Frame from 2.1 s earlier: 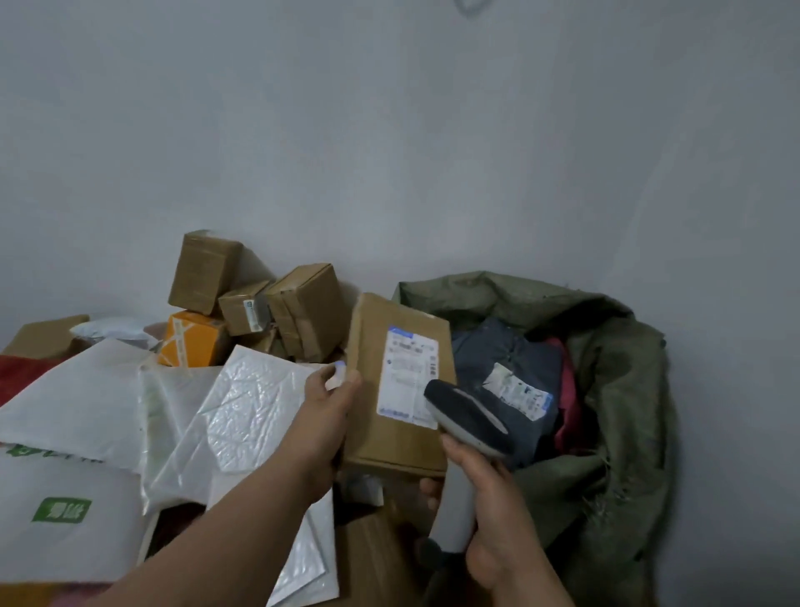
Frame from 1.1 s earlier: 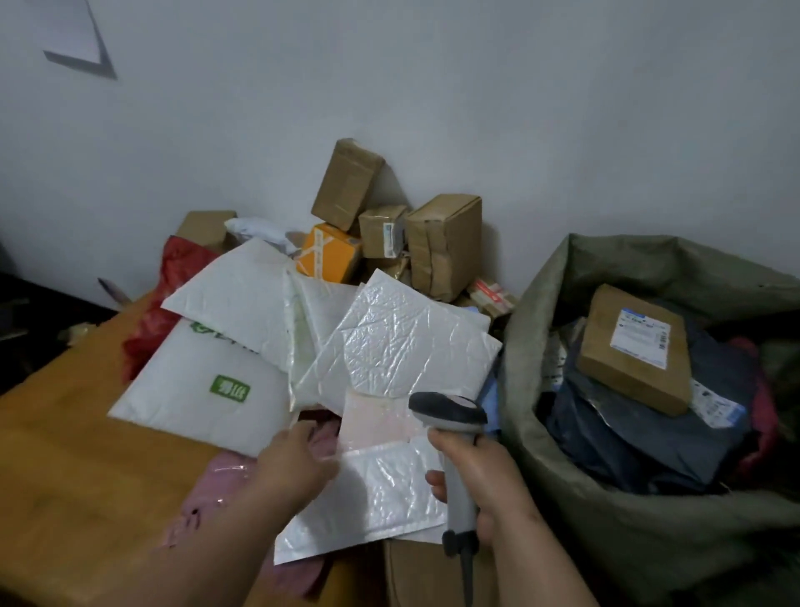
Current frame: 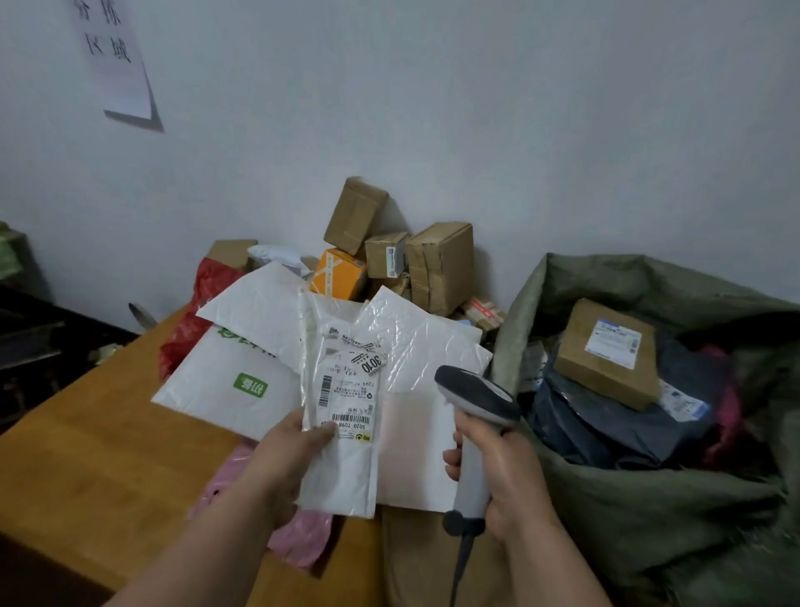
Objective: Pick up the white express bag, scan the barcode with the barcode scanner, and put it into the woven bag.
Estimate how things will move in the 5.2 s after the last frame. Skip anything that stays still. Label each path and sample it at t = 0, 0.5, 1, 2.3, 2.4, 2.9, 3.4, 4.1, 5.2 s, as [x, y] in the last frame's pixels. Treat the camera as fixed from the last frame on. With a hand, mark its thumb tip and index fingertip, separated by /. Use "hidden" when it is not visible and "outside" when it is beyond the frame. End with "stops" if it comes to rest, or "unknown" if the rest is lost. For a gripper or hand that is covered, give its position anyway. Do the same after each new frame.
barcode scanner: [475, 436] [455, 450] [451, 459] [603, 436] [652, 430] [747, 391] [532, 377] [454, 413] [523, 387]
narrow white padded mailer: [342, 419] [343, 392] [338, 386] [540, 387] [582, 391] [685, 393] stops
pinkish-white padded mailer: [415, 451] [415, 451] [415, 451] [415, 451] [415, 451] [415, 451] [415, 451] [388, 405] [398, 357]
left hand: [334, 427]/[338, 422] [331, 400]/[336, 394] [316, 392]/[329, 386] [529, 386]/[523, 341] [569, 386]/[562, 338] [621, 349]/[599, 307] [406, 399]/[372, 384] [345, 397]/[337, 358] [344, 371]/[346, 372]
right hand: [451, 416]/[451, 427] [424, 443]/[423, 450] [420, 455]/[422, 458] [580, 415]/[581, 414] [626, 410]/[625, 411] [727, 373]/[729, 371] [512, 363]/[507, 370] [433, 399]/[438, 400] [505, 373]/[498, 374]

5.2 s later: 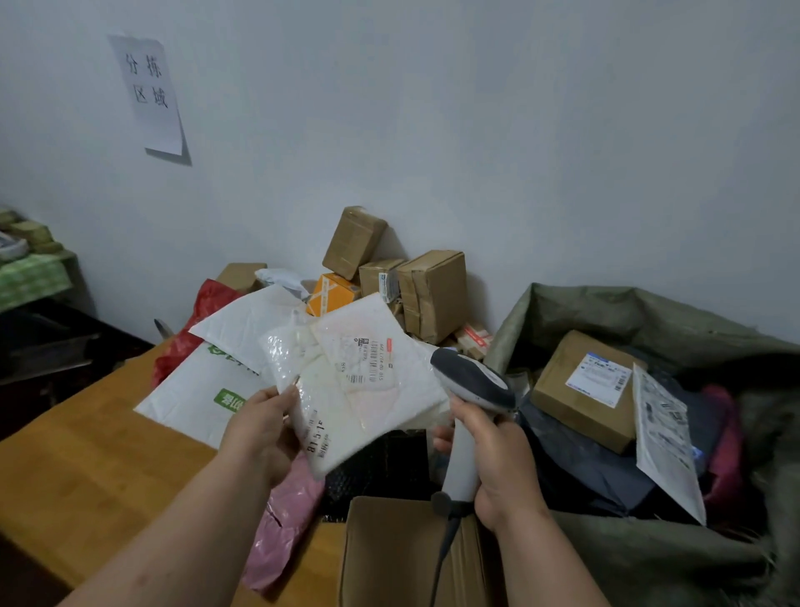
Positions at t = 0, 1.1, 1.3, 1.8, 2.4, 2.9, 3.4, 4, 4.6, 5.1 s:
barcode scanner: [468, 415] [402, 400] [407, 400] [420, 403] [603, 425] [666, 403] [443, 400] [405, 439] [443, 415] [415, 430]
pinkish-white padded mailer: [356, 379] [319, 349] [320, 349] [338, 344] [545, 349] [695, 419] stops
black bubble mailer: [375, 473] [375, 473] [375, 473] [375, 473] [375, 473] [375, 473] [375, 473] [362, 471] [345, 413] [348, 445]
left hand: [301, 390]/[302, 391] [300, 407]/[292, 386] [302, 406]/[297, 386] [317, 393]/[314, 375] [527, 365]/[532, 358] [536, 348]/[524, 332] [331, 409]/[320, 400] [340, 448]/[337, 450] [307, 399]/[295, 371] [305, 396]/[299, 382]
right hand: [448, 400]/[446, 402] [391, 373]/[375, 390] [393, 373]/[376, 389] [403, 377]/[394, 394] [587, 403]/[584, 400] [652, 380]/[646, 380] [423, 382]/[422, 391] [386, 421]/[390, 431] [426, 396]/[424, 406] [391, 421]/[389, 423]

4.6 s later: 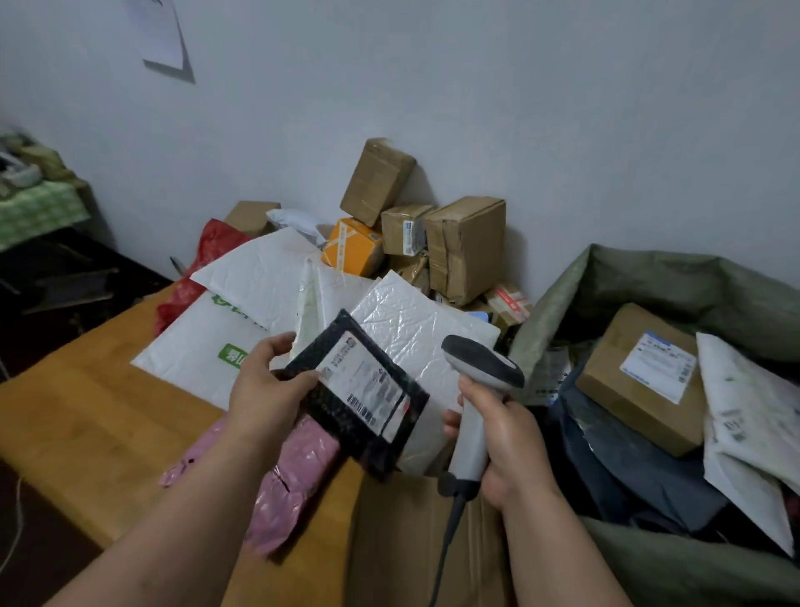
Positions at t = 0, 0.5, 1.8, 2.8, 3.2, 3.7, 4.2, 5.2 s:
barcode scanner: [475, 403] [442, 424] [435, 415] [495, 437] [693, 436] [604, 376] [400, 382] [445, 345]
black bubble mailer: [359, 393] [361, 428] [332, 335] [414, 361] [603, 343] [657, 382] stops
large wrinkled white padded mailer: [412, 338] [412, 338] [412, 338] [412, 338] [412, 338] [412, 338] [385, 364] [362, 272]
left hand: [315, 373]/[301, 340] [313, 370]/[306, 354] [295, 314]/[299, 307] [386, 330]/[387, 325] [593, 335]/[586, 302] [418, 349]/[390, 327] [304, 352]/[295, 336] [305, 247]/[275, 206]
right hand: [455, 380]/[452, 389] [414, 411]/[411, 412] [413, 421]/[410, 415] [462, 424]/[462, 424] [666, 407]/[666, 405] [586, 355]/[586, 349] [381, 364]/[385, 371] [426, 326]/[429, 324]

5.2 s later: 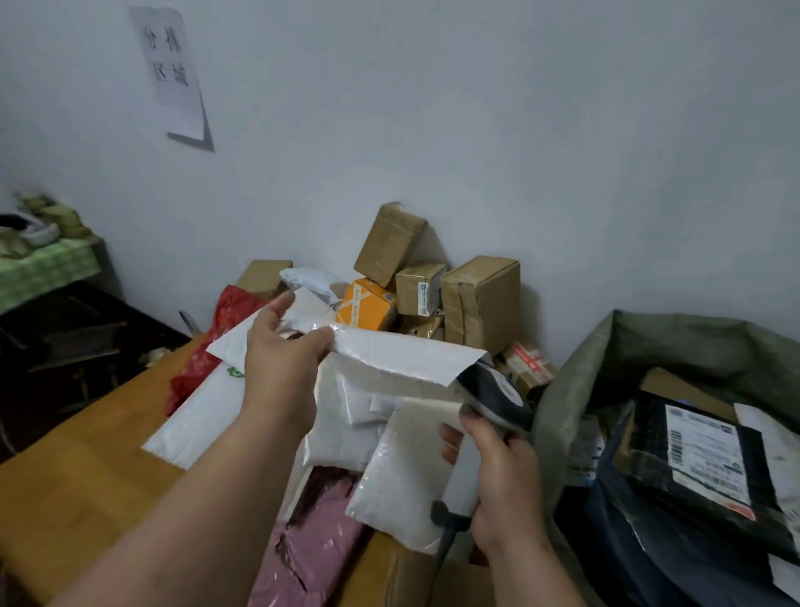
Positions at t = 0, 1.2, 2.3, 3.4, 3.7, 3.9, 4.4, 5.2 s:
barcode scanner: [479, 432] [439, 579] [440, 578] [432, 565] [452, 545] [527, 556] outside [776, 534]
large wrinkled white padded mailer: [388, 353] [377, 550] [358, 498] [348, 461] [367, 382] [430, 324] [687, 436] [757, 448]
left hand: [331, 330]/[301, 290] [328, 541]/[311, 549] [292, 534]/[297, 513] [278, 493]/[289, 474] [278, 429]/[293, 414] [319, 393]/[335, 374] [661, 438]/[623, 382] [576, 457]/[557, 392]
right hand: [457, 410]/[459, 406] [414, 542]/[413, 559] [409, 558]/[408, 571] [401, 536]/[401, 549] [423, 517]/[419, 531] [503, 521]/[499, 519] outside [754, 496]/[731, 496]

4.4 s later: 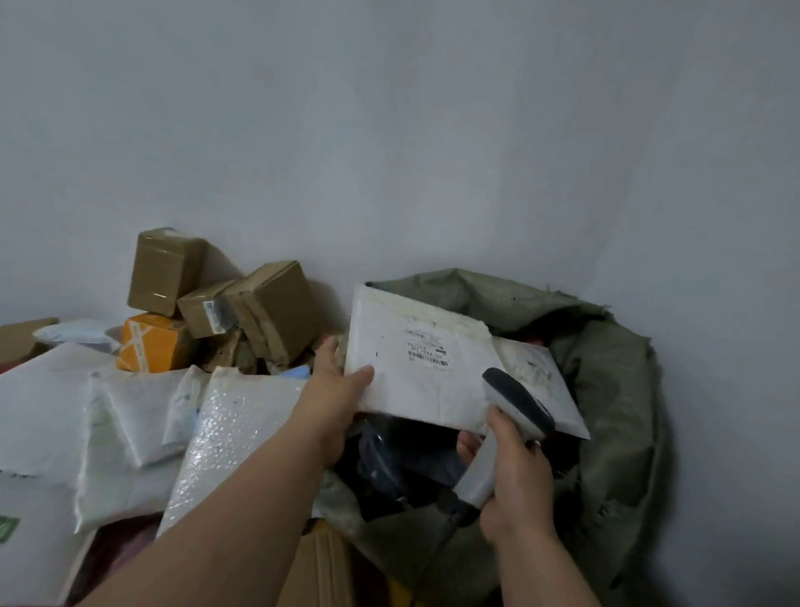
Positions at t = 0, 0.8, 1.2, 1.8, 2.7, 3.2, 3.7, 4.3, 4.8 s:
barcode scanner: [500, 436] [442, 400] [269, 478] [266, 462] [221, 406] [224, 452] [289, 472] [183, 511] [121, 547]
large wrinkled white padded mailer: [422, 360] [487, 356] stops
off-white glossy bubble mailer: [231, 438] [231, 438] [231, 438] [241, 441] [157, 368] [98, 508] [90, 480] [33, 423] [17, 432]
left hand: [369, 364]/[347, 333] [337, 404]/[320, 359] [147, 504]/[132, 482] [192, 470]/[180, 456] [163, 454]/[180, 415] [1, 538]/[38, 530] [4, 523]/outside [36, 517]/[18, 486] [21, 534]/outside
right hand: [485, 406]/[487, 408] [423, 380]/[421, 387] [240, 463]/[253, 465] [243, 448]/[253, 453] [139, 424]/[213, 394] [129, 516]/[152, 471] [251, 462]/[266, 460] [138, 485]/[137, 516] [68, 524]/[78, 547]

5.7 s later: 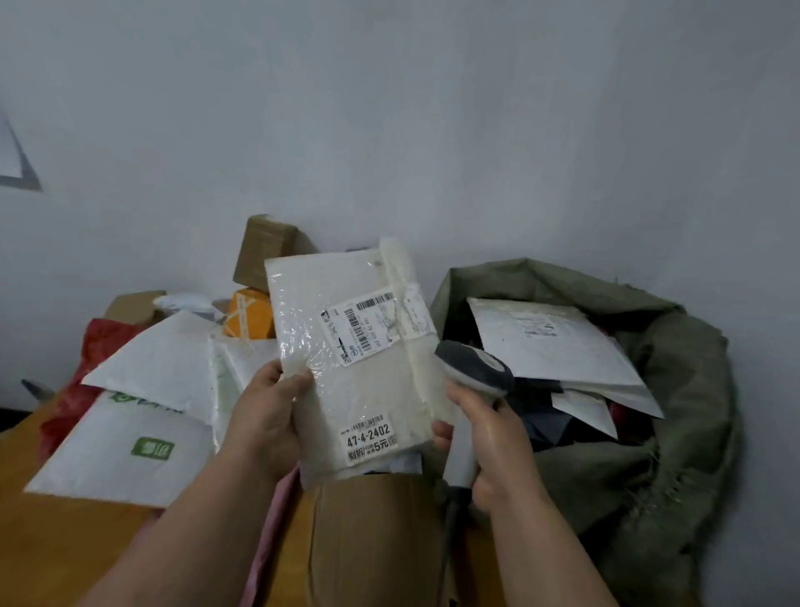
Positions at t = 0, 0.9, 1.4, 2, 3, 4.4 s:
barcode scanner: [469, 403] [606, 356] [486, 351] [391, 408] [413, 386] [326, 412]
off-white glossy bubble mailer: [359, 360] [540, 333] [547, 338] stops
blue padded mailer: [389, 373] [389, 373] [389, 373] [359, 427] [303, 353] [264, 349]
left hand: [312, 374]/[315, 358] [499, 342]/[481, 332] [376, 361]/[366, 352] [326, 427]/[313, 415] [278, 397]/[265, 381] [235, 433]/[214, 408]
right hand: [444, 384]/[452, 386] [605, 328]/[594, 335] [470, 338]/[466, 345] [373, 395]/[374, 404] [397, 366]/[395, 380] [295, 405]/[293, 406]

